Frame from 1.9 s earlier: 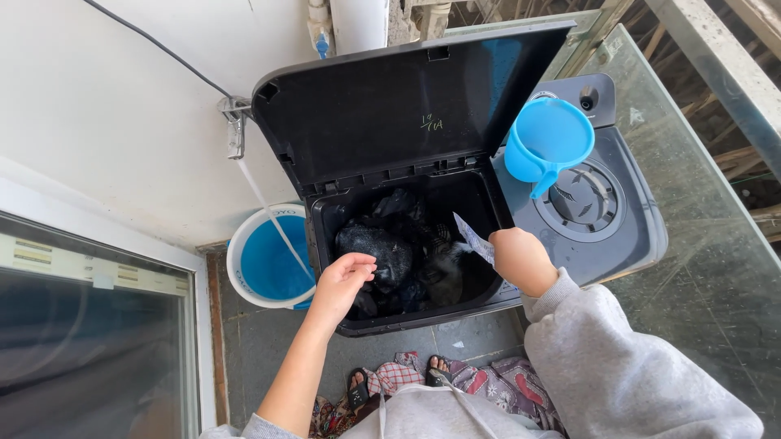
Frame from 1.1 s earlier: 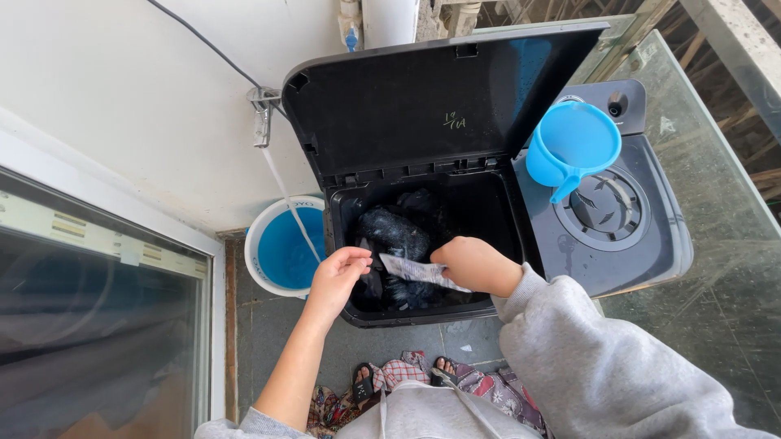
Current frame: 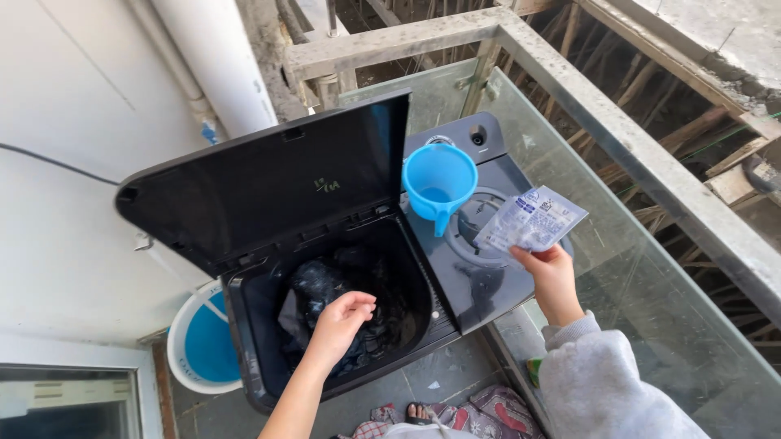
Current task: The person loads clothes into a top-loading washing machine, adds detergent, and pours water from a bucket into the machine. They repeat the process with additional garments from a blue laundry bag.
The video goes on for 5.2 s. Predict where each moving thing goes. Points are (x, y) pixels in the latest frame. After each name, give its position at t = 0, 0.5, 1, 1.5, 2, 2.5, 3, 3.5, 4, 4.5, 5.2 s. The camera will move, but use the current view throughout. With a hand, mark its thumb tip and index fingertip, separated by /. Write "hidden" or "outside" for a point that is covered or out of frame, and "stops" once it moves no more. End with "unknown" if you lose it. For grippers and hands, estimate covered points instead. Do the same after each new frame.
detergent sachet: (532, 222) (494, 149) (469, 157) (469, 157) (469, 157) (469, 157) (469, 157) (469, 157) (469, 157) (469, 157) hidden
left hand: (367, 308)/(377, 300) (348, 315)/(356, 308) (330, 317)/(337, 308) (215, 404)/(225, 387) outside/(112, 426) (17, 430)/(40, 410) (41, 432)/(69, 414) outside/(204, 433) outside/(259, 438) outside outside
right hand: (509, 247)/(517, 235) (497, 175)/(496, 178) (499, 195)/(503, 172) (444, 231)/(440, 224) (289, 285)/(284, 275) (176, 352)/(181, 346) outside outside outside outside outside

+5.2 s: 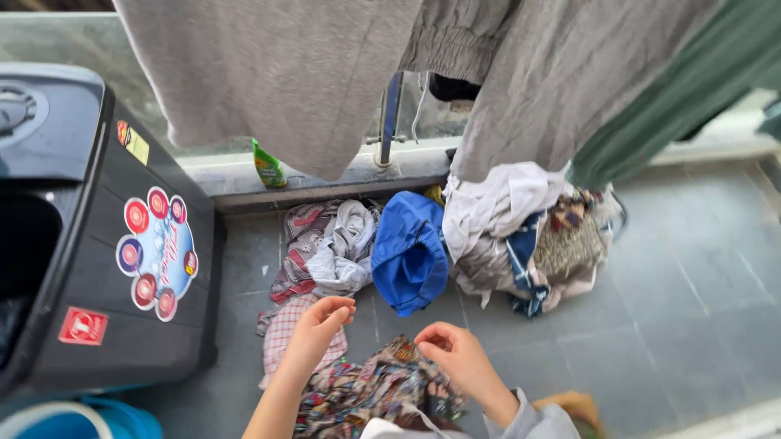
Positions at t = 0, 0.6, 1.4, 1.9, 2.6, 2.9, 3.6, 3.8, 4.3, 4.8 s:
blue drawstring laundry bag: (410, 251) (410, 251) (412, 255) (415, 256) (410, 259) (416, 262) (417, 267) (415, 267) (413, 264) (405, 254)
olive corduroy garment: hidden hidden hidden hidden hidden hidden hidden hidden (429, 239) (412, 222)
left hand: (346, 311)/(356, 306) (415, 323)/(419, 321) (419, 272)/(425, 253) (403, 278)/(403, 279) (398, 241)/(406, 227) (399, 245)/(410, 233) (400, 247)/(415, 234) (399, 249)/(414, 237) (411, 249)/(415, 229) (396, 230)/(399, 226)
right hand: (421, 345)/(417, 348) (467, 336)/(464, 338) (445, 255)/(438, 239) (450, 248)/(447, 231) (429, 261)/(416, 252) (439, 273)/(437, 273) (424, 259)/(423, 255) (419, 269)/(419, 260) (432, 234)/(432, 233) (439, 221)/(438, 217)

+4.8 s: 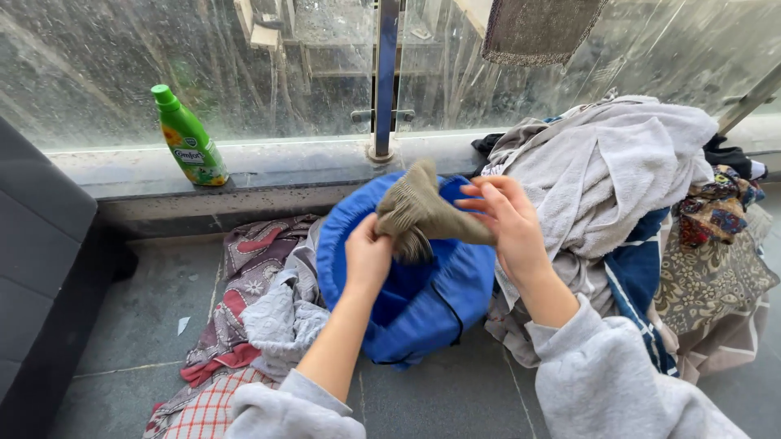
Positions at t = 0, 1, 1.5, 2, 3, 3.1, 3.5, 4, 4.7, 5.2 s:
blue drawstring laundry bag: (409, 280) (385, 265) (384, 337) (387, 330) (383, 329) (391, 334) (386, 350) (402, 308) (409, 346) (360, 435)
olive corduroy garment: (422, 212) (382, 67) (427, 218) (435, 248) (425, 157) (417, 156) (396, 187) (287, 189) outside hidden
left hand: (390, 228)/(395, 220) (362, 94)/(358, 78) (372, 245)/(371, 220) (395, 374)/(390, 347) (378, 198)/(375, 197) (372, 180)/(372, 175) (341, 156)/(339, 152) (183, 188)/(196, 185) unknown
right hand: (482, 195)/(479, 190) (443, 262)/(462, 208) (398, 267)/(409, 257) (435, 216)/(437, 209) (504, 112)/(468, 116) (528, 101)/(463, 121) (430, 257)/(420, 184) (514, 213)/(512, 225) (600, 233)/(589, 244) (578, 266)/(571, 279)

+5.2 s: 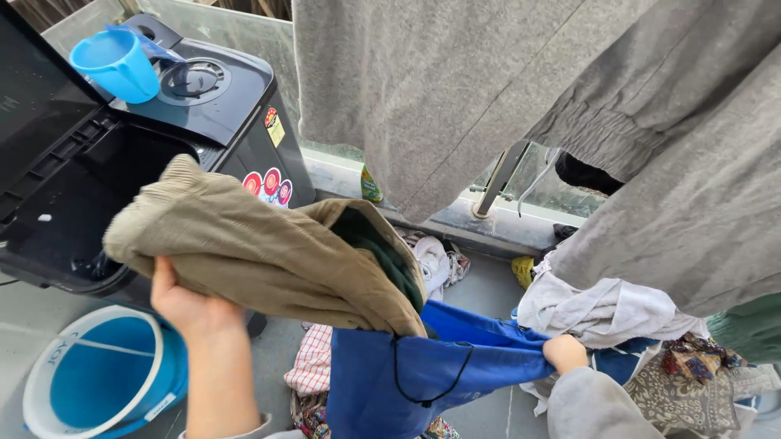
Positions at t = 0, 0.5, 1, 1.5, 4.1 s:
blue drawstring laundry bag: (421, 366) (440, 354) (449, 350) (428, 400) (455, 301)
olive corduroy garment: (269, 250) (151, 293) (154, 301) (340, 246) hidden
left hand: (156, 244)/(178, 215) outside outside (265, 220)/(282, 206) unknown
right hand: (552, 345)/(550, 349) (554, 333)/(561, 319) (559, 347)/(562, 330) (477, 375)/(485, 332) (540, 273)/(535, 261)

